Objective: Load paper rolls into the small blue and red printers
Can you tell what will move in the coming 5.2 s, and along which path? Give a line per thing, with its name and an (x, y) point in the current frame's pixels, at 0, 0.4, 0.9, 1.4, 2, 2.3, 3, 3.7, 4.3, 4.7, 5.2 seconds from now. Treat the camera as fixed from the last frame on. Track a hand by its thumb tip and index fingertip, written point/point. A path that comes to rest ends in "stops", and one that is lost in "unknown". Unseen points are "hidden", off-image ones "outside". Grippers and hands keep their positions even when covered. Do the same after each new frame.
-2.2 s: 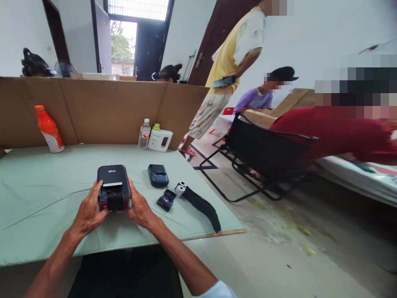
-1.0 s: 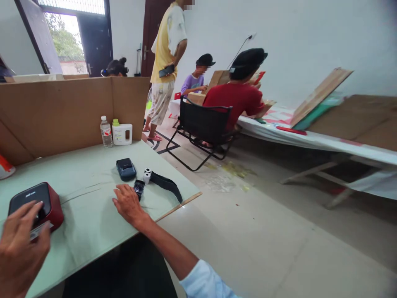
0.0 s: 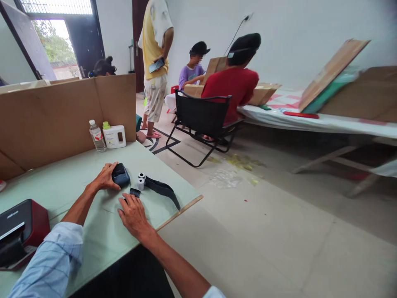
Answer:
small blue printer: (120, 175) (103, 188) (90, 206) stops
left hand: (120, 189)/(118, 162) (104, 204)/(100, 173) (91, 224)/(84, 192) (92, 225)/(86, 201) (78, 219)/(85, 205) (79, 208)/(84, 206) (80, 207)/(83, 205) (79, 213)/(85, 211) (79, 206)/(82, 205) (81, 205)/(82, 203) (78, 206)/(80, 201)
right hand: (120, 209)/(118, 201) (121, 208)/(118, 201) (95, 202)/(97, 186) (97, 203)/(97, 191) (95, 205)/(96, 193) (96, 205)/(96, 193) (91, 213)/(93, 195) (89, 224)/(91, 197) stops

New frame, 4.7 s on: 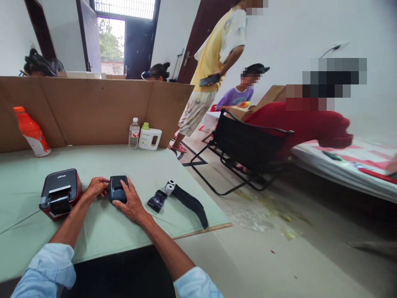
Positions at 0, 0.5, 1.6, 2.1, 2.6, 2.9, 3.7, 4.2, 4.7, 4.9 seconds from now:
left hand: (109, 185)/(109, 183) (108, 184)/(109, 181) (112, 184)/(110, 182) (112, 184)/(110, 181) (112, 185)/(111, 179) (111, 186)/(111, 178) (113, 186)/(115, 175) (111, 184)/(114, 175) (112, 179)/(115, 174) (112, 175)/(116, 173)
right hand: (114, 202)/(120, 180) (112, 202)/(120, 179) (113, 202)/(120, 180) (113, 202)/(120, 179) (114, 202)/(122, 179) (114, 202)/(122, 179) (115, 201)/(124, 176) (114, 203)/(126, 178) (117, 200)/(126, 178) (120, 197)/(123, 180)

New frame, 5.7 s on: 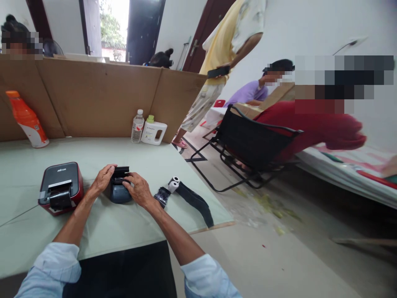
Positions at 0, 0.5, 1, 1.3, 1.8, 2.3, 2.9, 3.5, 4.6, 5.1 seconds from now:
black-printed paper roll: (161, 197) (161, 197) (161, 197) (161, 197) (160, 194) (155, 195) (154, 200) (152, 187) (125, 186) (121, 187)
white paper roll with short printed end: hidden (121, 179) (153, 173) (156, 179) (149, 174) stops
right hand: (124, 182)/(121, 180) (125, 176)/(120, 177) (155, 170)/(152, 173) (163, 173)/(160, 171) (160, 197)/(165, 202) (155, 203)/(160, 198) (152, 206)/(156, 206) (150, 188)/(152, 191) (132, 183)/(125, 184) (126, 186)/(122, 185)

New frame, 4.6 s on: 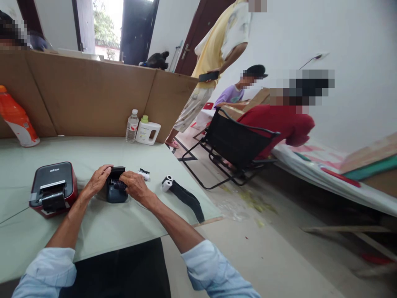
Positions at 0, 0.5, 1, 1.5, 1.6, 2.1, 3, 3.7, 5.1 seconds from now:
left hand: (111, 168)/(114, 167) (111, 168)/(114, 167) (110, 170)/(114, 168) (111, 179)/(115, 172) (111, 180)/(115, 173) (112, 179)/(115, 173) (113, 180)/(114, 172) (115, 201)/(113, 175) (112, 200)/(116, 175)
right hand: (128, 183)/(120, 184) (121, 186)/(117, 185) (120, 191)/(117, 187) (120, 195)/(116, 186) (119, 196)/(116, 187) (125, 184)/(119, 176) stops

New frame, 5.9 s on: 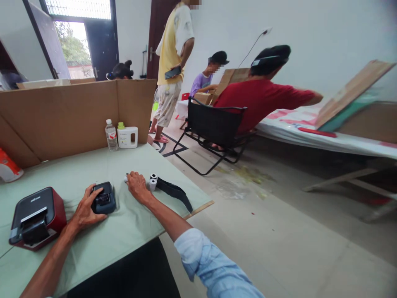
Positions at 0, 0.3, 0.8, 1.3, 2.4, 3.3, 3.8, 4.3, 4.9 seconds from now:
small blue printer: (104, 199) (110, 195) (123, 192) (123, 191) (126, 184) (125, 189) stops
black-printed paper roll: (104, 199) (110, 196) (124, 192) (125, 191) (128, 184) (126, 188) stops
left hand: (103, 214)/(103, 189) (110, 211)/(109, 185) (123, 207)/(122, 182) (123, 206)/(121, 181) (128, 200)/(124, 176) (20, 240)/(3, 225) (33, 251)/(24, 228) (33, 243)/(28, 228) (40, 239)/(29, 216)
right hand: (129, 180)/(127, 181) (128, 182)/(127, 179) (134, 187)/(127, 183) (134, 189)/(128, 183) unknown

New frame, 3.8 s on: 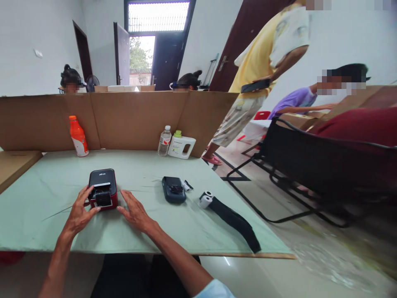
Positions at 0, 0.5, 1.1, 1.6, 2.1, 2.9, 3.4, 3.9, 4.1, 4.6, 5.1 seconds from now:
red and black label printer: (103, 188) (103, 188) (103, 188) (105, 187) (107, 186) (107, 185) (107, 185) (120, 185) (134, 189) (137, 192) (137, 192)
left hand: (99, 205)/(94, 186) (98, 200)/(96, 187) (101, 199)/(97, 180) (106, 198)/(97, 179) (107, 195)/(102, 180) (103, 191)/(102, 179) (106, 199)/(98, 177) (117, 199)/(111, 177) (132, 203)/(125, 180) (135, 214)/(127, 183) (130, 206)/(129, 185)
right hand: (119, 208)/(119, 190) (112, 201)/(113, 179) (112, 203)/(115, 179) (112, 202)/(117, 179) (113, 202)/(119, 178) (112, 201)/(120, 178) (113, 202)/(119, 178) (126, 204)/(132, 179) (139, 206)/(146, 184) (147, 204)/(147, 182) (142, 190)/(140, 184)

